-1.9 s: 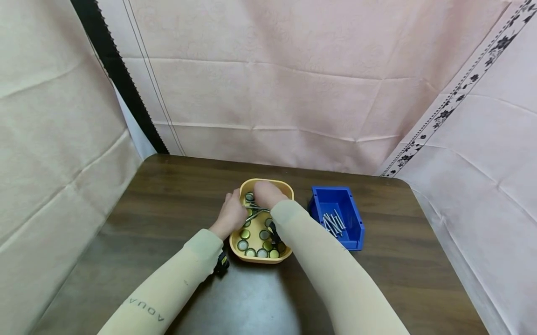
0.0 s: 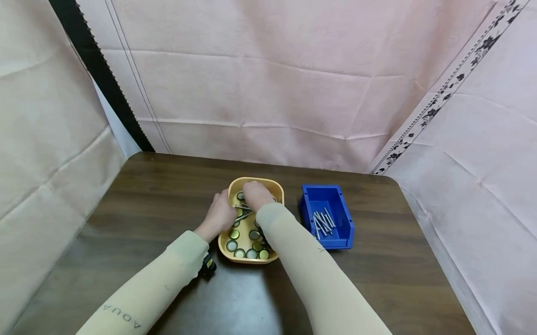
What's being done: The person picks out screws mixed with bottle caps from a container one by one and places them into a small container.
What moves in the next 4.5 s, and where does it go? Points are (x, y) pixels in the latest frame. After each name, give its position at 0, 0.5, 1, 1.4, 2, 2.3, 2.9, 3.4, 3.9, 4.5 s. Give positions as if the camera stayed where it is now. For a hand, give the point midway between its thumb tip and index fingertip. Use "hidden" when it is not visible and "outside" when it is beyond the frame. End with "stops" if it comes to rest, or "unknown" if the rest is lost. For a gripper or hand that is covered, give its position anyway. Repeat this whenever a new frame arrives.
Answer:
silver screw: hidden hidden (247, 193) (255, 190) (278, 189) (298, 191) (319, 198) (320, 203) (321, 205) (317, 217)
right hand: (247, 197) (248, 197) (252, 196) (256, 194) (277, 193) (299, 195) (319, 201) (321, 206) (322, 208) (319, 203)

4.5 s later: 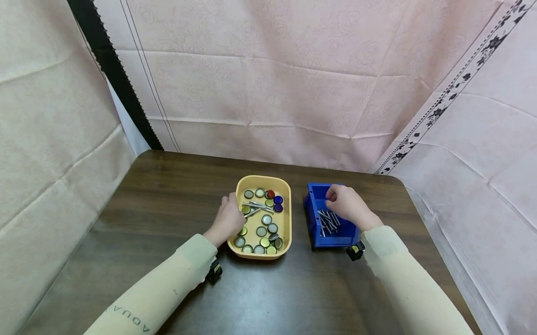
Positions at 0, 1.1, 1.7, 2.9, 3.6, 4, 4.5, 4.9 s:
silver screw: (259, 204) (259, 204) (259, 204) (254, 203) (254, 201) (256, 199) (261, 196) (267, 192)
right hand: (325, 201) (259, 197) (255, 201) (255, 200) (255, 204) (257, 203) (264, 200) (269, 196)

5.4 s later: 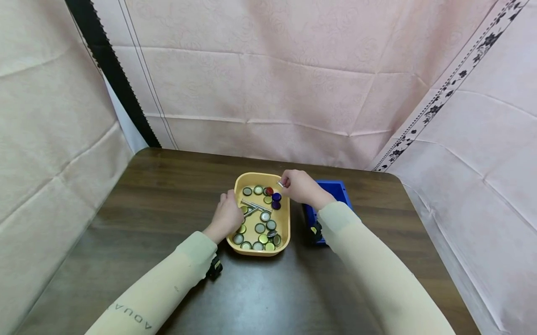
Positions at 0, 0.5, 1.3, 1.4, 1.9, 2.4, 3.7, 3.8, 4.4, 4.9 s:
silver screw: (280, 184) (300, 185) (321, 192) (321, 192) (320, 203) stops
right hand: (281, 189) (300, 188) (321, 195) (322, 196) (323, 198) (318, 192) (266, 192) (264, 194) (258, 202) (257, 203)

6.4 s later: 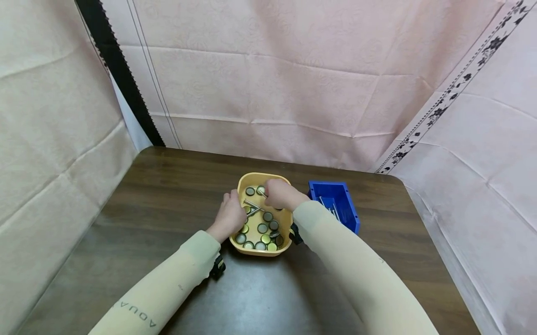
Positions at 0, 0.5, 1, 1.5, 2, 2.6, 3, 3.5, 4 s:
silver screw: (264, 195) (268, 190) (277, 189) (288, 190) (304, 188) (323, 191) (325, 197) (323, 201) (323, 203)
right hand: (269, 199) (270, 196) (277, 194) (287, 195) (304, 192) (323, 196) (325, 200) (325, 203) (326, 205)

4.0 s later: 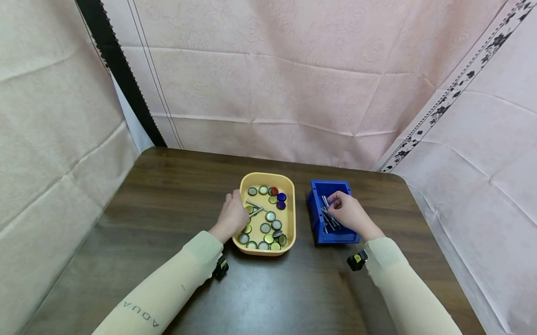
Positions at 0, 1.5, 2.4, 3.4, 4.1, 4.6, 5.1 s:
silver screw: (257, 206) (257, 206) (257, 206) (254, 202) (258, 201) (261, 197) (264, 196)
right hand: (328, 205) (261, 191) (255, 204) (257, 204) (260, 204) (268, 200) (266, 201)

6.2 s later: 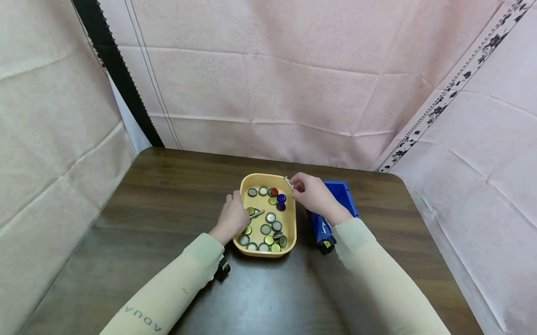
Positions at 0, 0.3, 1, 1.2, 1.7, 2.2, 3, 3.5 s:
silver screw: (289, 183) (305, 185) (325, 194) (326, 199) (324, 203) stops
right hand: (289, 188) (304, 190) (325, 198) (326, 201) (325, 207) (325, 208) (280, 186) (253, 206)

